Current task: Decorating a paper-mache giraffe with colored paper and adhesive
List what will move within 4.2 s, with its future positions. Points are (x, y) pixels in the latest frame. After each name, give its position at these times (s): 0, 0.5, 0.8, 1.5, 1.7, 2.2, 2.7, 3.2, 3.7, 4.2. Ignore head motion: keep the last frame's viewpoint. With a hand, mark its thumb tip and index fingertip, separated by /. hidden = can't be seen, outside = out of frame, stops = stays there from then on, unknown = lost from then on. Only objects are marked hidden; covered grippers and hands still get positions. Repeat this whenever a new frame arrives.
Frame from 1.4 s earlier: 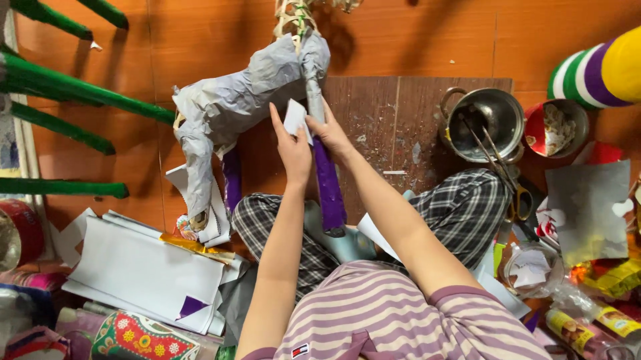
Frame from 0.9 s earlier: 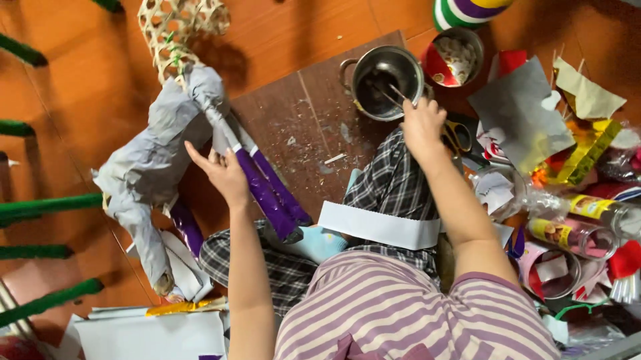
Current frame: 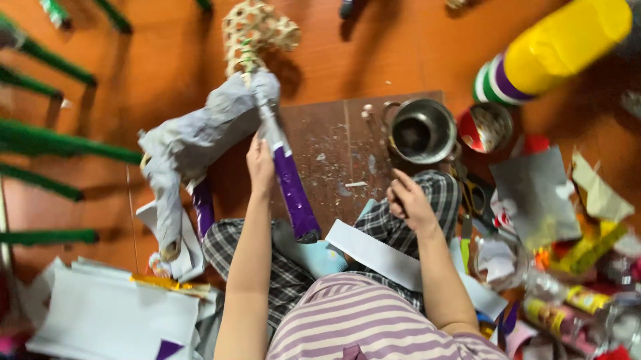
paper-mache giraffe with purple legs: (222, 122) (218, 127) (213, 127) (207, 132) (208, 130) (214, 122) (217, 120) (211, 124) (206, 126) (207, 129)
small purple paper piece with white back: (268, 135) (266, 139) (267, 140) (275, 138) (275, 137) (281, 139) (281, 143) (279, 146) stops
wooden glue brush: (395, 185) (273, 168) (273, 151) (425, 145) (397, 154) stops
left hand: (263, 140)/(262, 126) (278, 154)/(260, 133) (279, 156)/(262, 129) (258, 135)/(260, 121) (248, 135)/(260, 121) (288, 146)/(265, 134) (286, 146)/(261, 133) (289, 146)/(269, 132) (284, 146)/(264, 132) (263, 159)/(241, 149)
right hand: (394, 182)/(392, 169) (320, 187)/(301, 174) (317, 175)/(299, 159) (433, 158)/(445, 154) (335, 162)/(336, 155) (288, 131)/(290, 136) (288, 134)/(286, 141) (262, 115)/(262, 123) (252, 111)/(253, 124) (261, 110)/(255, 136)

